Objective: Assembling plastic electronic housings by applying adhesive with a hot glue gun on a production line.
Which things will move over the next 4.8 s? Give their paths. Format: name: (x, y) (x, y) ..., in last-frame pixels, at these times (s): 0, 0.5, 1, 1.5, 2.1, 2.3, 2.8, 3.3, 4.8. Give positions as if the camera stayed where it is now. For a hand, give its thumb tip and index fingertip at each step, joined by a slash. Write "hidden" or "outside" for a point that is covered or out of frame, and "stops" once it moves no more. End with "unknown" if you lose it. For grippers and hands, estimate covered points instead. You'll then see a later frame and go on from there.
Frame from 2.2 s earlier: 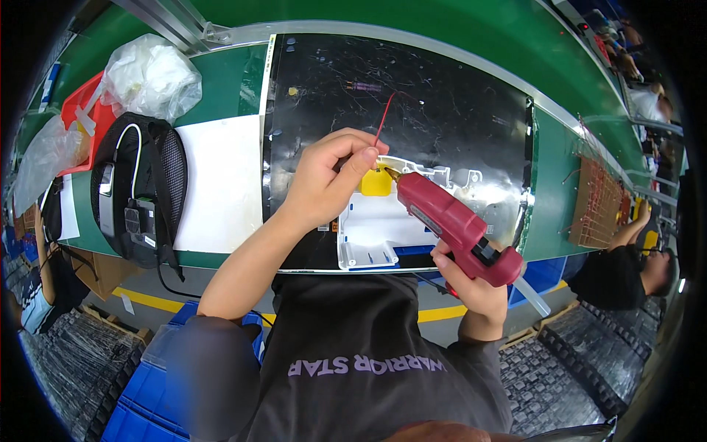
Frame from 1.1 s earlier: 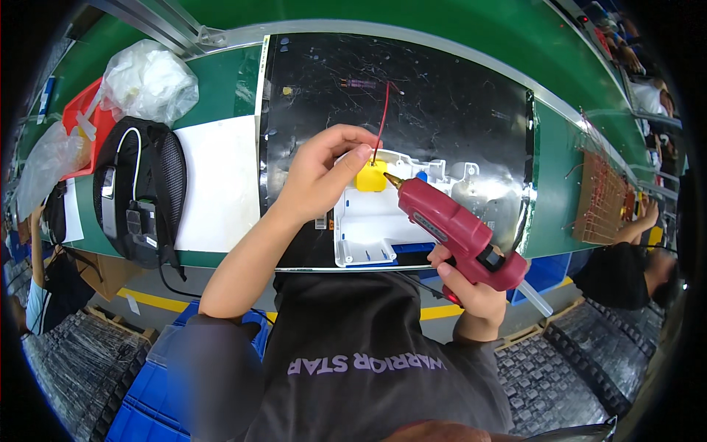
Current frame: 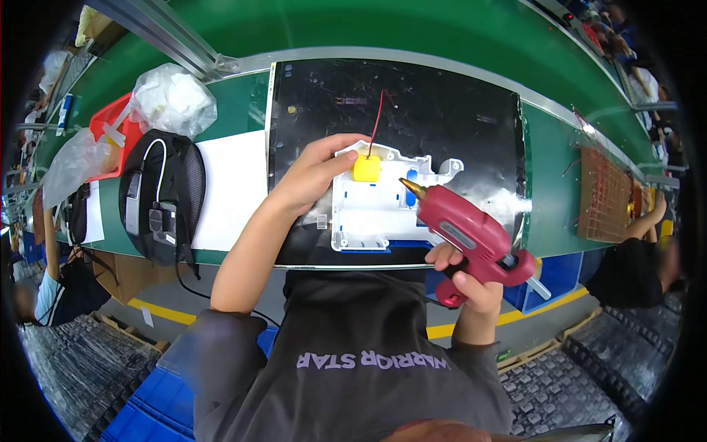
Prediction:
red hot glue gun: (466, 228) (487, 221) (472, 207) (462, 202) (453, 212) (464, 205) (465, 191) stops
white and blue plastic housing with yellow part: (387, 201) (395, 84) outside outside stops
left hand: (359, 152)/(370, 142) (327, 53)/(328, 47) outside outside (326, 12)/(331, 20) (371, 77)/(378, 83) (363, 333)/(369, 327) (306, 427)/(311, 420) (94, 170)/(92, 164)
right hand: (453, 272)/(454, 254) (477, 271)/(471, 246) (461, 253)/(458, 231) (455, 244)/(450, 227) (445, 256)/(443, 238) (452, 249)/(451, 232) (452, 230)/(450, 217) stops

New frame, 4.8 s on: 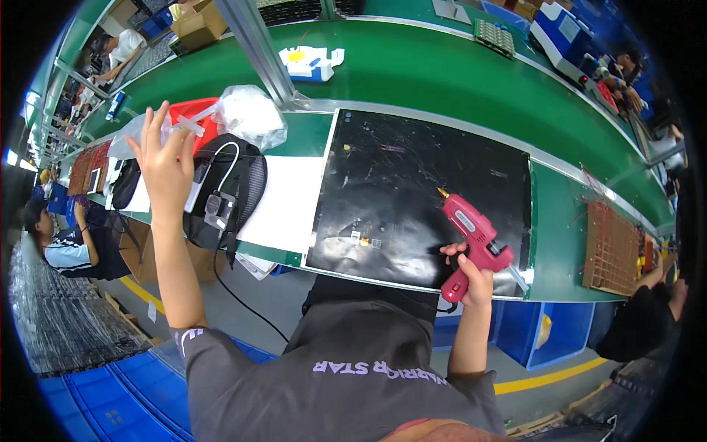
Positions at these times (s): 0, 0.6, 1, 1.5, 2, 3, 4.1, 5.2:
red hot glue gun: (472, 225) (469, 223) (468, 221) (465, 218) (463, 217) (457, 220) (456, 228) (448, 192)
left hand: (187, 135)/(187, 130) (365, 362)/(364, 360) outside (297, 310)/(297, 309) (304, 290)/(300, 282) (312, 271)/(309, 259) (386, 252)/(394, 249) (391, 258)/(397, 251)

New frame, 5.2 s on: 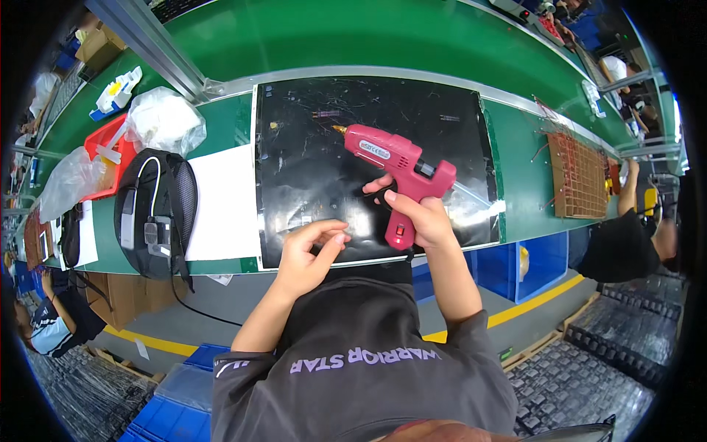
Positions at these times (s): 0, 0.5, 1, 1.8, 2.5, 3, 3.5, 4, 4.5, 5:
red hot glue gun: (387, 151) (383, 124) (384, 124) (380, 127) (376, 130) stops
left hand: (340, 237)/(345, 227) (339, 225)/(338, 212) (338, 223)/(338, 212) (335, 222)/(336, 210) (331, 232)/(333, 211) (265, 323)/(269, 248) unknown
right hand: (388, 195)/(383, 180) (386, 154)/(380, 147) (388, 157)/(383, 149) (383, 159)/(378, 151) (380, 163)/(375, 153) stops

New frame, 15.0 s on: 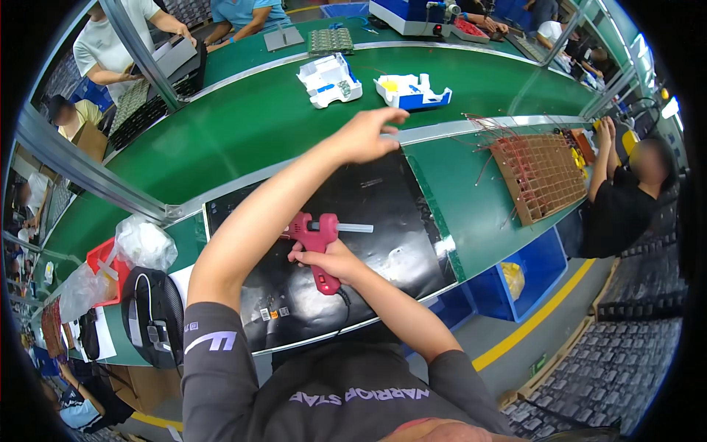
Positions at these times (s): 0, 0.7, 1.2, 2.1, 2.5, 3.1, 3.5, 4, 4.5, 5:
red hot glue gun: (304, 230) (318, 239) (303, 225) (330, 217) (366, 206) (315, 258) (293, 283) (289, 292) stops
white and blue plastic housing with yellow part: (412, 92) (399, 95) (396, 85) (223, 258) (250, 297) (262, 300) (259, 303) (246, 304) stops
left hand: (396, 145)/(407, 120) (383, 105)/(384, 94) (369, 103)/(369, 93) (226, 313)/(217, 303) (259, 341)/(254, 334) (246, 276)/(242, 265) (253, 265)/(256, 264) stops
right hand: (301, 256)/(298, 246) (300, 256)/(298, 248) (301, 256)/(300, 247) (327, 246)/(325, 234) (365, 245)/(363, 231) (326, 304)/(322, 285) (306, 320)/(298, 308) (297, 321)/(297, 312) stops

